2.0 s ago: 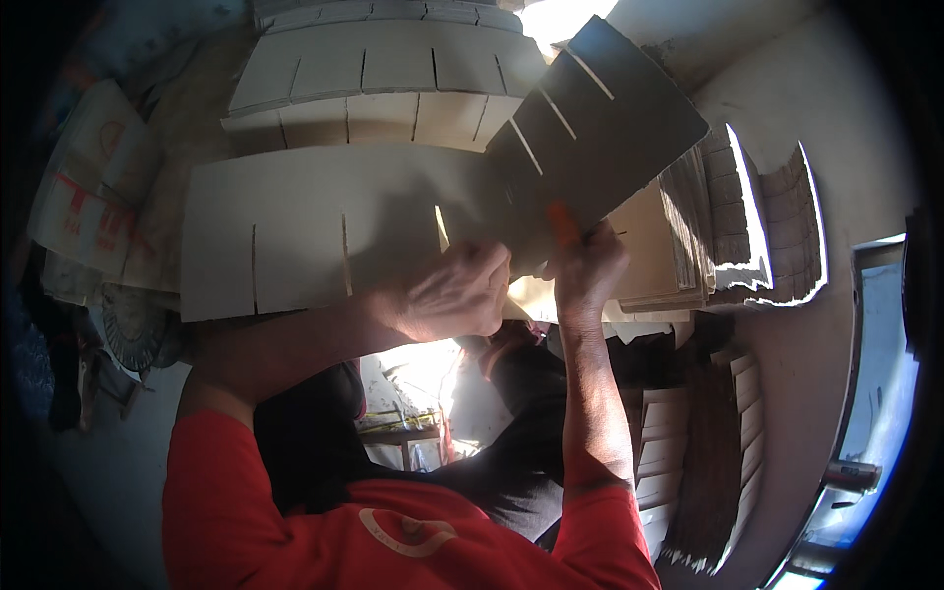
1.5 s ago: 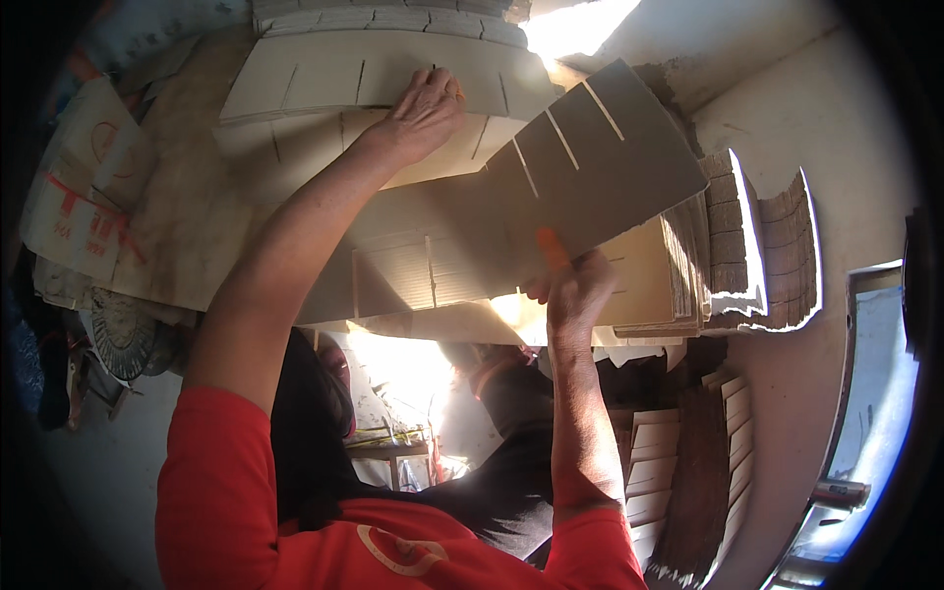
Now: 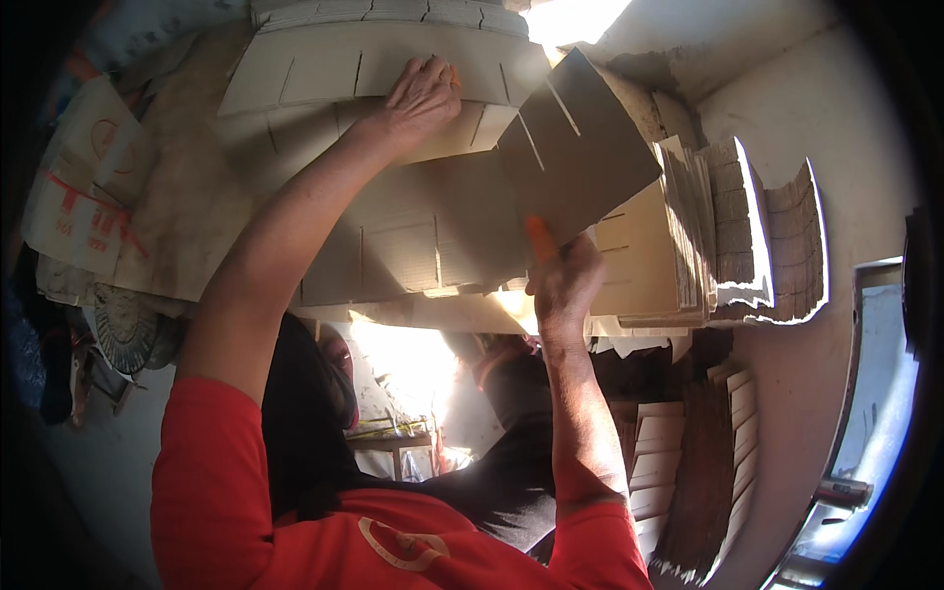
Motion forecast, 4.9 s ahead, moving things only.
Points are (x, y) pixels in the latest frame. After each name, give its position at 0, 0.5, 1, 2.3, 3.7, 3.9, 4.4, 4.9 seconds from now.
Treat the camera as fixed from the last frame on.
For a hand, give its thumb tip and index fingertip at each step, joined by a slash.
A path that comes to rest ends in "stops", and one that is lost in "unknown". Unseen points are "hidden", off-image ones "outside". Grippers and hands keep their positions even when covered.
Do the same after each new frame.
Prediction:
cardboard divider grid: hidden hidden hidden hidden (422, 208) (419, 213) (447, 214) (456, 226)
short slotted cardboard strip: (575, 162) (578, 159) (566, 178) (569, 180) (563, 222) (556, 226) (581, 236) (589, 252)
long slotted cardboard strip: (413, 236) (415, 238) (401, 259) hidden hidden hidden hidden hidden
long slotted cardboard strip: (383, 66) (381, 84) (380, 140) (434, 220) hidden hidden hidden hidden
long slotted cardboard strip: hidden hidden hidden (391, 73) (381, 126) (371, 133) (389, 135) (398, 141)
left hand: (438, 98)/(445, 80) (461, 123)/(468, 115) (467, 198)/(475, 182) (469, 93)/(490, 75) (411, 196)/(407, 162) (397, 230)/(395, 197) (460, 273)/(455, 252) (494, 295)/(495, 246)
right hand: (535, 224)/(540, 222) (536, 223)/(542, 223) (556, 220)/(566, 212) (549, 224)/(556, 219) (570, 163)/(572, 144) (611, 248)/(642, 213) (598, 309)/(600, 262) (651, 272)/(671, 254)

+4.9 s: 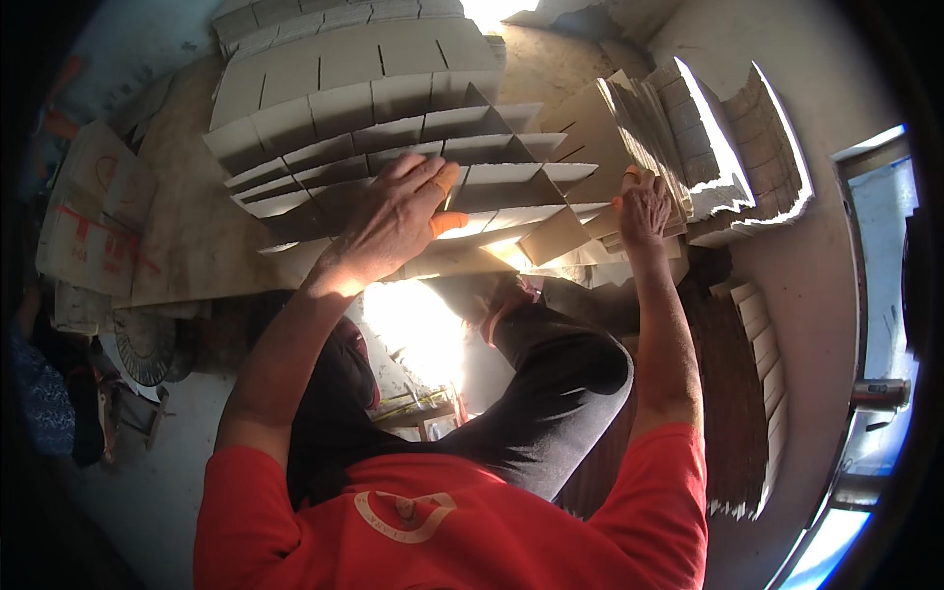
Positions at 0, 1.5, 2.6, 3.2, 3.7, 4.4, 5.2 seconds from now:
cardboard divider grid: (413, 170) (372, 168) (354, 171) (380, 171) (382, 172) (391, 173) (388, 178)
short slotted cardboard strip: (534, 165) hidden hidden hidden hidden (513, 146) (522, 159)
long slotted cardboard strip: (351, 112) (336, 112) (325, 114) (315, 116) (314, 115) (330, 106) (332, 109)
short slotted cardboard strip: (590, 155) (542, 124) (491, 137) (481, 127) (444, 149) (436, 165) (441, 174)
short slotted cardboard strip: hidden hidden hidden hidden (565, 145) (565, 145) (648, 77)
left hand: (459, 221)/(450, 180) (406, 233)/(409, 220) (386, 190)/(390, 171) (371, 123)/(366, 123) (367, 121)/(363, 123) (362, 112)/(360, 106) (377, 258)/(366, 227)
right hand: (619, 192)/(634, 170) (627, 179)/(642, 116) (574, 187)/(586, 127) (574, 182)/(588, 121) (531, 195)/(527, 134) (515, 202)/(518, 165) (687, 136)/(701, 121)

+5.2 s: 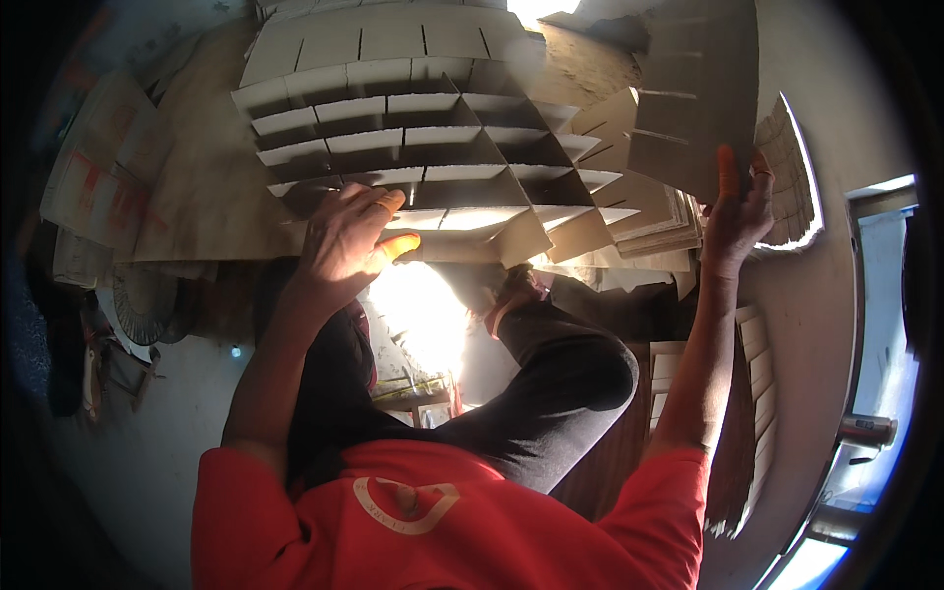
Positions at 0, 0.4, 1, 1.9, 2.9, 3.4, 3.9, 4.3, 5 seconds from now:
cardboard divider grid: (428, 155) (377, 147) (365, 151) (419, 156) (434, 155) (388, 157) (331, 153) (332, 158) (418, 155)
long slotted cardboard strip: (381, 78) (355, 80) (334, 85) (373, 83) (392, 79) (339, 87) (288, 95) (284, 97) (361, 83)
short slotted cardboard strip: (696, 96) (463, 122) (392, 145) (401, 160) (421, 155) (405, 173) hidden hidden (388, 163)
short slotted cardboard strip: (612, 162) (612, 162) (612, 162) (612, 162) (642, 141) (532, 77) (368, 139) (343, 151) (330, 166)
left hand: (405, 234)/(399, 200) (408, 228)/(408, 217) (402, 224)/(410, 211) (415, 231)/(419, 221) (385, 243)/(386, 203) (347, 245)/(345, 224) (359, 245)/(355, 232) (361, 243)/(355, 230) (358, 240)/(355, 215)
right hand: (720, 157)/(734, 145) (581, 166)/(600, 105) (493, 181)/(494, 121) (474, 241)/(467, 174) (673, 172)/(684, 194) (612, 136)/(646, 100) (445, 180)/(461, 97) (416, 183)/(401, 115) (397, 221)/(401, 171)

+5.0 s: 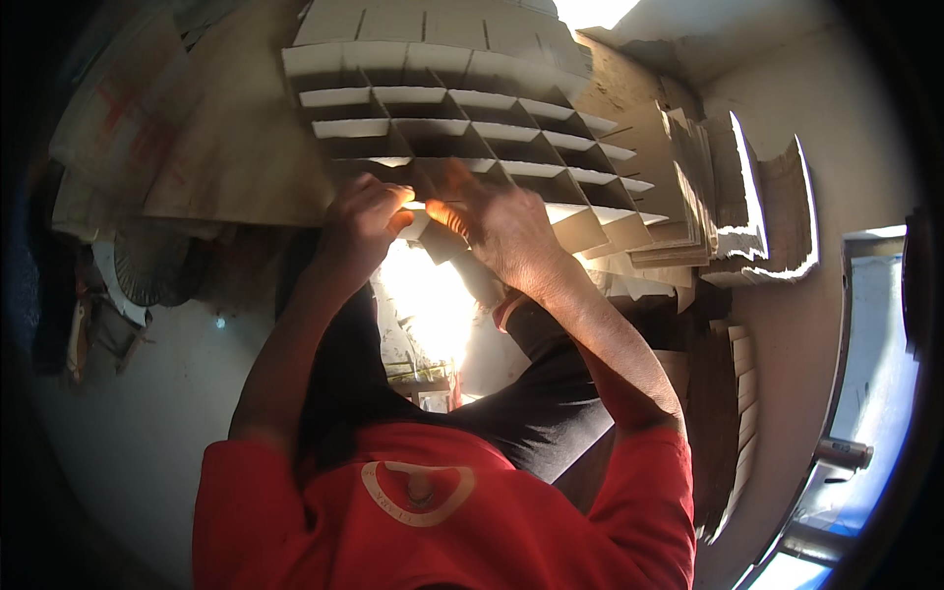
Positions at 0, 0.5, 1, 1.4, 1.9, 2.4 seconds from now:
cardboard divider grid: (465, 145) (551, 181) (582, 302) (675, 447) (659, 430) (659, 430)
left hand: (406, 218)/(408, 193) (397, 145)/(431, 105) (480, 288)/(519, 241) (542, 337)/(577, 304) (526, 319)/(563, 295) (495, 302)/(525, 277)
right hand: (452, 204)/(461, 157) (473, 171)/(511, 131) (563, 326)/(586, 278) (658, 489)/(677, 479) (639, 482)/(655, 473) (619, 463)/(616, 465)

